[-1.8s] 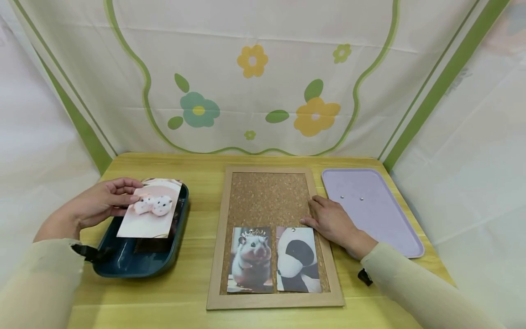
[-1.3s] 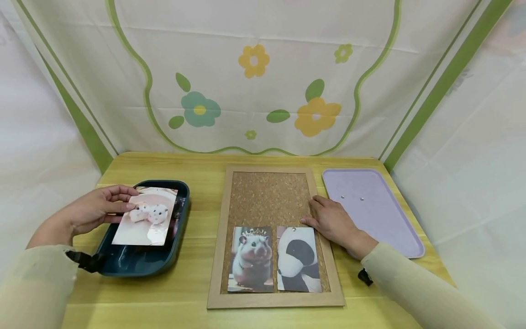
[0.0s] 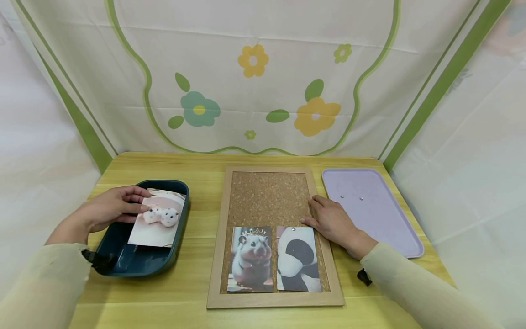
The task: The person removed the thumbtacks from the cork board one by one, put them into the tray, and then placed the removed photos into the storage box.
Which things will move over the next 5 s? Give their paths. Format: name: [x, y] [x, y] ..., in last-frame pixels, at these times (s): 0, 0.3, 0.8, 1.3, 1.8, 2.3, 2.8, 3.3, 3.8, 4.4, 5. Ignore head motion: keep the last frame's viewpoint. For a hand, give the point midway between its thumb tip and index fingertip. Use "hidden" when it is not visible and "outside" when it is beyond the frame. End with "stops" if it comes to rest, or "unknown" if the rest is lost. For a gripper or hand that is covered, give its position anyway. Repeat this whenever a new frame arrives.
left hand: [147, 203] [149, 203] [147, 203] [140, 203] [172, 205] [220, 232] [236, 246] [240, 254] stops

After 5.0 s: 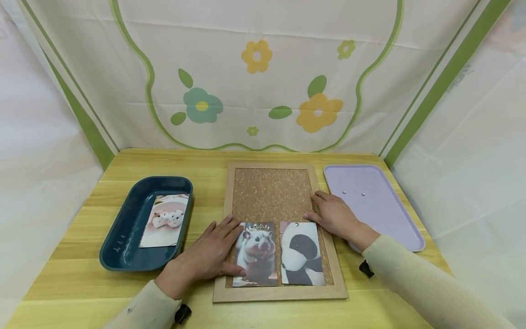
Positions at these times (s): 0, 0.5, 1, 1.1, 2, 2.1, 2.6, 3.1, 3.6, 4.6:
right hand: [309, 207] [310, 205] [296, 199] [286, 201] [253, 225] stops

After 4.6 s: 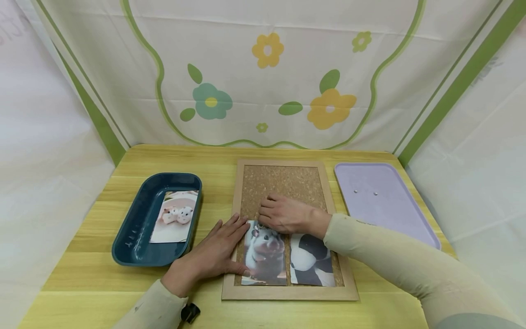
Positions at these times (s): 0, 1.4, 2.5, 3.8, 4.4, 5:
right hand: [262, 222] [262, 222] [264, 223] [264, 223] [267, 219] [279, 214]

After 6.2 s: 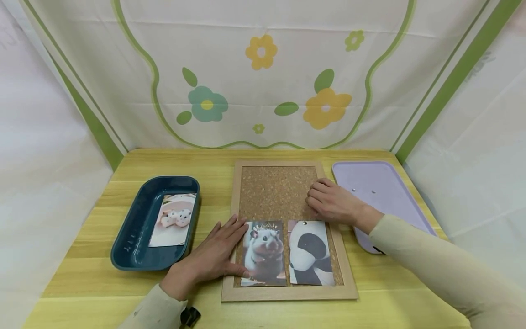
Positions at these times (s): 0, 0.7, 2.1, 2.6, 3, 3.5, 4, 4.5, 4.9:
right hand: [313, 205] [340, 198] [371, 189] [371, 188] [370, 186] [358, 189] [343, 192] [322, 204] [298, 226]

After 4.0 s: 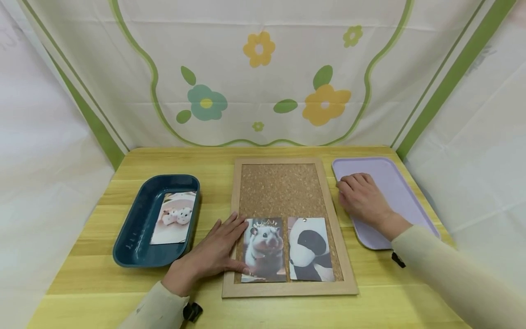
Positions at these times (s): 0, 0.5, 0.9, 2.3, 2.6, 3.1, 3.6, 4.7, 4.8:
right hand: [342, 189] [322, 201] [298, 223] [279, 259] stops

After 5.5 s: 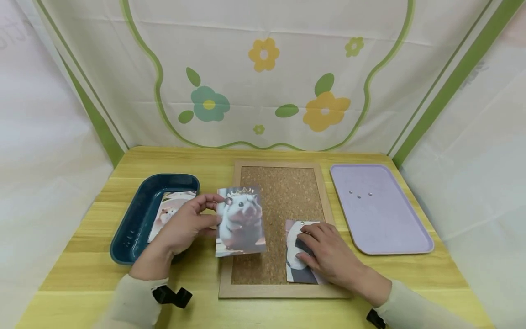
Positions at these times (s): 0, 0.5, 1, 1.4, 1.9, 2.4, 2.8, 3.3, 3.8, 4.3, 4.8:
photo of a crowned hamster: [240, 220] [206, 204] [172, 202] [156, 206] [157, 210] [166, 209] [166, 209] [169, 211] [170, 213] [171, 218] [171, 218]
left hand: [221, 212] [187, 196] [154, 194] [138, 197] [140, 199] [151, 199] [152, 200] [156, 201] [152, 199] [149, 198] [194, 200]
right hand: [297, 248] [308, 247] stops

